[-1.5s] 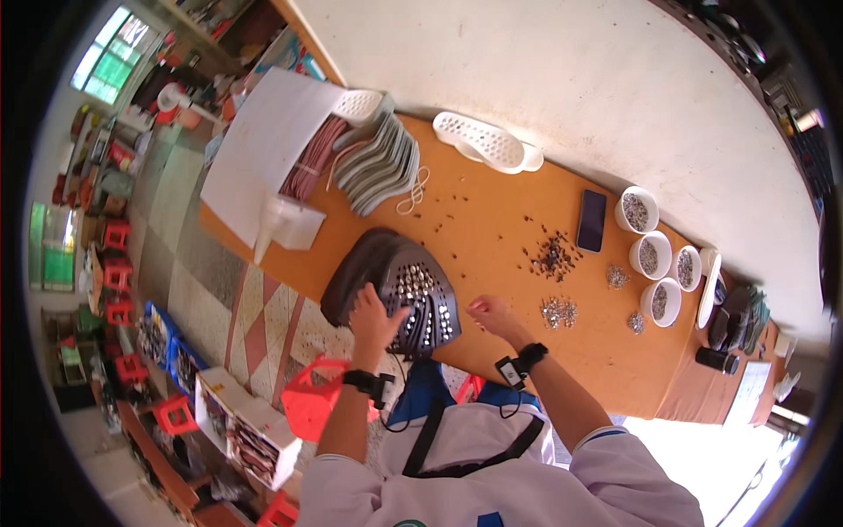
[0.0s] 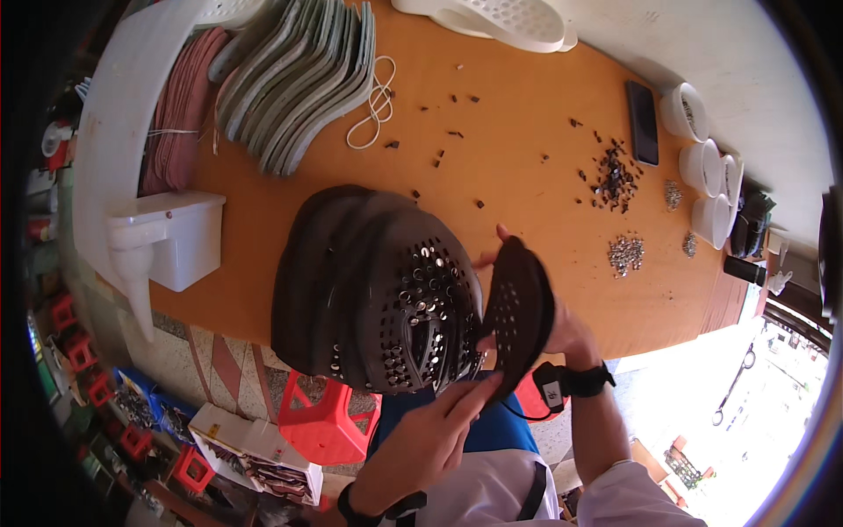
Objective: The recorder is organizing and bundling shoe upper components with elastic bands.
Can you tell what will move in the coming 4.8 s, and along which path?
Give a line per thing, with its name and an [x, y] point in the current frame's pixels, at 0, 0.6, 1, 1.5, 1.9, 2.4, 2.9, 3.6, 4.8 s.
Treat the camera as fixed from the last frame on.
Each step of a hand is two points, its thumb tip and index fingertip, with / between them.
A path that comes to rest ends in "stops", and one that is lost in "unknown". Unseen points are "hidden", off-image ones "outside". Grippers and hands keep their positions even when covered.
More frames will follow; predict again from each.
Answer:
stack of dark studded shoe uppers: [516, 314] [427, 290] [455, 294] [488, 327] [443, 319] [448, 309] [447, 305] [457, 319] [422, 308]
left hand: [462, 404]/[465, 362] [390, 358]/[359, 357] [437, 372]/[414, 352] [476, 444]/[454, 391] [394, 368]/[369, 359] [424, 354]/[377, 307] [418, 353]/[375, 320] [418, 388]/[411, 344] [370, 351]/[344, 337]
right hand: [477, 335]/[504, 231] [455, 311]/[469, 251] [464, 314]/[481, 245] [483, 341]/[488, 271] [453, 338]/[490, 284] [470, 333]/[501, 267] [468, 323]/[497, 252] [482, 336]/[508, 268] [433, 322]/[469, 249]

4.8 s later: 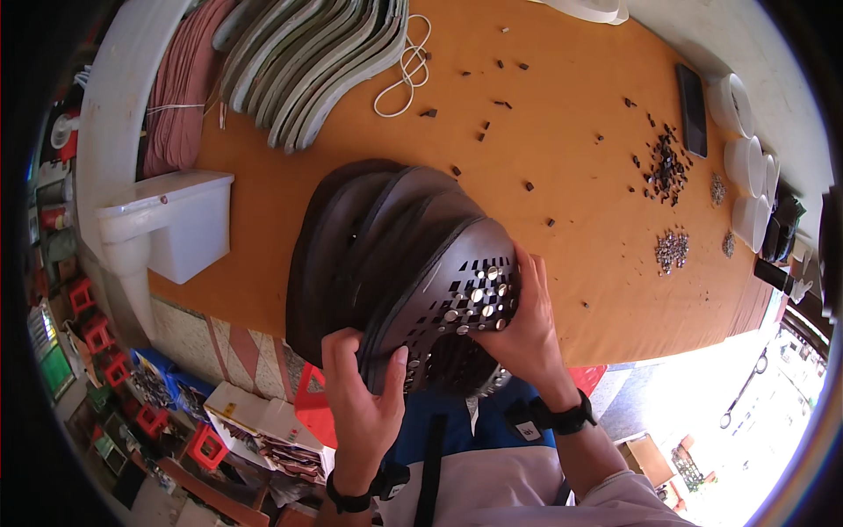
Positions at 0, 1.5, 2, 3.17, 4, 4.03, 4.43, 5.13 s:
stack of dark studded shoe uppers: [454, 296] [414, 289] [389, 327] [404, 333] [430, 350] [425, 350] [397, 325] [402, 312]
left hand: [397, 351]/[368, 335] [446, 371]/[422, 344] [389, 361]/[335, 336] [416, 377]/[359, 348] [448, 401]/[406, 378] [449, 401]/[404, 378] [419, 363]/[361, 343] [433, 363]/[355, 325]
right hand: [469, 318]/[515, 235] [455, 335]/[401, 314] [425, 322]/[404, 309] [428, 323]/[390, 297] [435, 323]/[411, 312] [432, 325]/[410, 313] [412, 304]/[401, 291] [439, 284]/[379, 261]

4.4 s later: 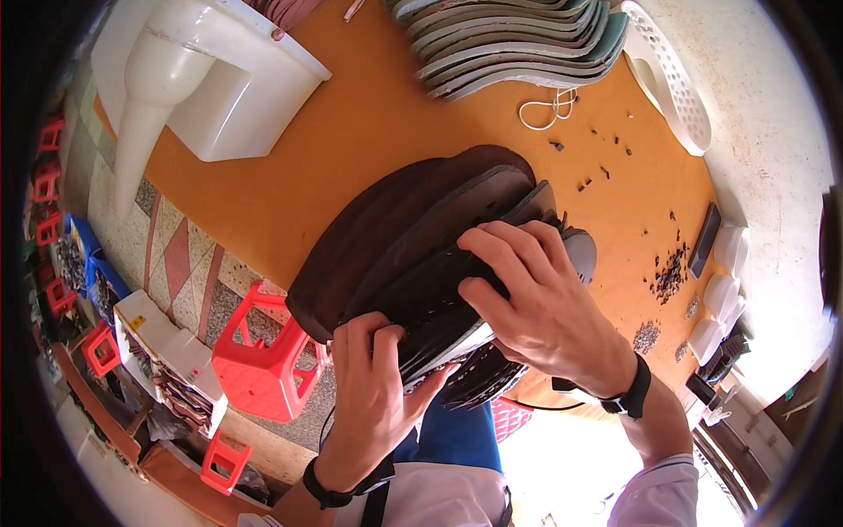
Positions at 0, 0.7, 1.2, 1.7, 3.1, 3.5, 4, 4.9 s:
stack of dark studded shoe uppers: [450, 323] [467, 312] [494, 371] [430, 330] [518, 316] [514, 320] [578, 415] [552, 350]
left hand: [440, 366]/[396, 329] [464, 370]/[407, 308] [459, 448]/[437, 402] [405, 380]/[362, 342] [557, 396]/[471, 303] [542, 403]/[508, 320] [582, 487]/[602, 397] [532, 389]/[527, 339]
right hand: [484, 308]/[485, 292] [511, 297]/[481, 255] [522, 351]/[520, 344] [461, 313]/[445, 294] [498, 315]/[562, 228] [496, 327]/[570, 250] [549, 430]/[549, 376] [565, 385]/[572, 352]

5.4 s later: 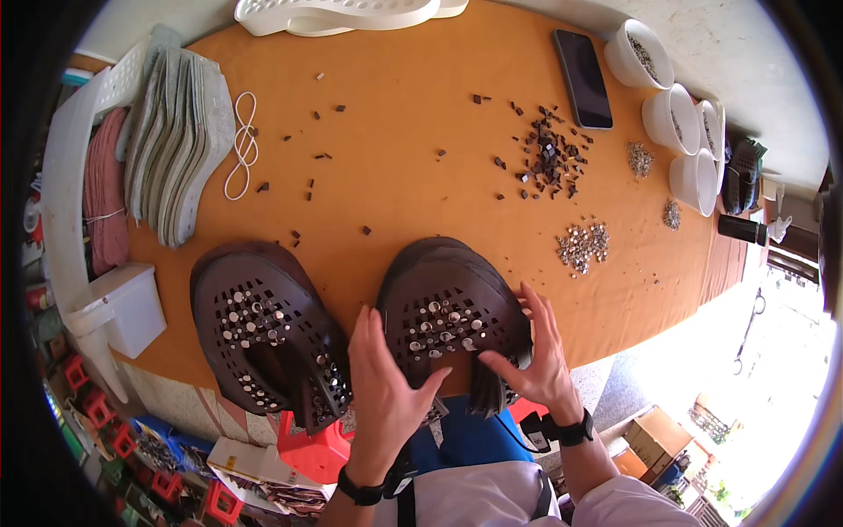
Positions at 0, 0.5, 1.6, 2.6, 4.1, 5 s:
stack of dark studded shoe uppers: [448, 316] [436, 302] [432, 295] [438, 309] [427, 247] [427, 247]
bunch of grey-brown studded shoe uppers: [258, 320] [258, 320] [258, 320] [258, 320] [285, 364] [257, 315]
left hand: [433, 367]/[373, 312] [425, 339]/[381, 273] [415, 351]/[366, 307] [417, 372]/[353, 339] [254, 432]/[244, 424] [250, 366]/[201, 318]
right hand: [488, 349]/[524, 286] [464, 328]/[490, 248] [474, 332]/[507, 263] [475, 341]/[510, 274] [316, 378]/[346, 322] [304, 352]/[320, 284]

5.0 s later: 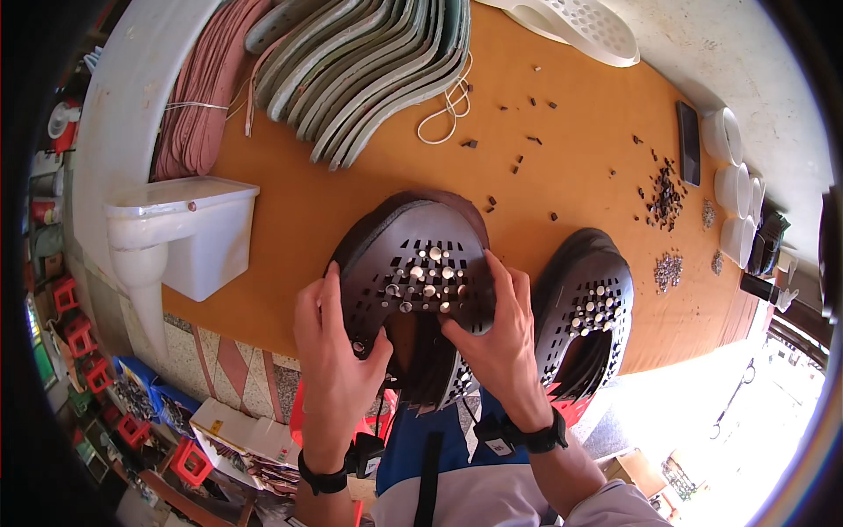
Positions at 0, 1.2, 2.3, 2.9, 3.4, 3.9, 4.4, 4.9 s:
bunch of grey-brown studded shoe uppers: [421, 274] [447, 301] [584, 320] [592, 315] [580, 322] [582, 323] [606, 321] [590, 305]
left hand: [375, 333]/[333, 265] [413, 378]/[376, 301] [557, 353]/[536, 304] [558, 349]/[551, 279] [538, 381]/[499, 330] [531, 387]/[499, 345] [570, 404]/[560, 356] [534, 363]/[512, 310]
right hand: [452, 323]/[492, 255] [464, 328]/[522, 282] [588, 351]/[630, 293] [584, 345]/[627, 290] [583, 342]/[630, 288] [583, 357]/[634, 304] [588, 347]/[637, 300] [580, 348]/[636, 303]

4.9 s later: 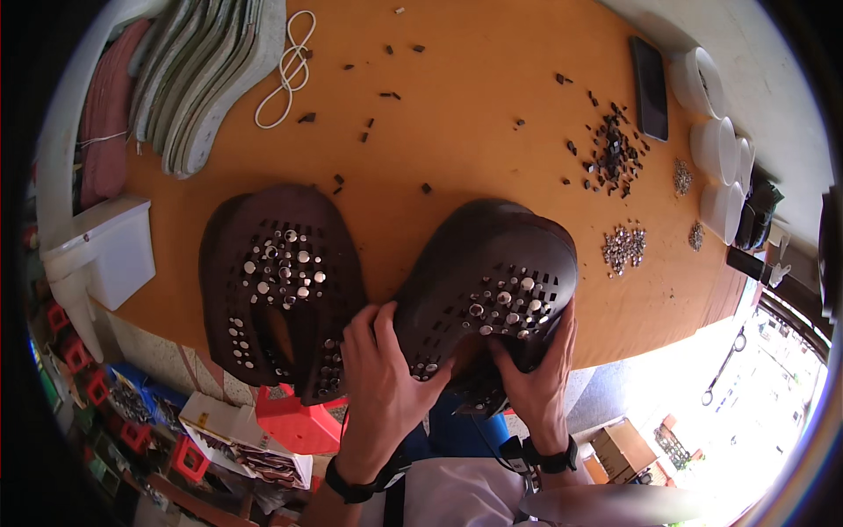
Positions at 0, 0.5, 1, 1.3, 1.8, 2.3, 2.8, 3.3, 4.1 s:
stack of brown studded shoe uppers: [283, 270] [283, 270] [283, 270] [283, 270] [274, 274] [267, 275] [264, 279] [262, 281] [250, 341]
left hand: [435, 363]/[393, 303] [443, 372]/[392, 322] [442, 355]/[392, 308] [472, 378]/[379, 316] [271, 336]/[208, 291] [266, 330]/[203, 277] [246, 331]/[198, 269] [243, 322]/[192, 276] [235, 404]/[175, 348]
right hand: [499, 345]/[574, 291] [511, 346]/[576, 277] [503, 343]/[566, 274] [513, 352]/[590, 290] [316, 332]/[351, 256] [302, 326]/[347, 247] [296, 327]/[343, 260] [290, 328]/[335, 271] [284, 391]/[344, 324]

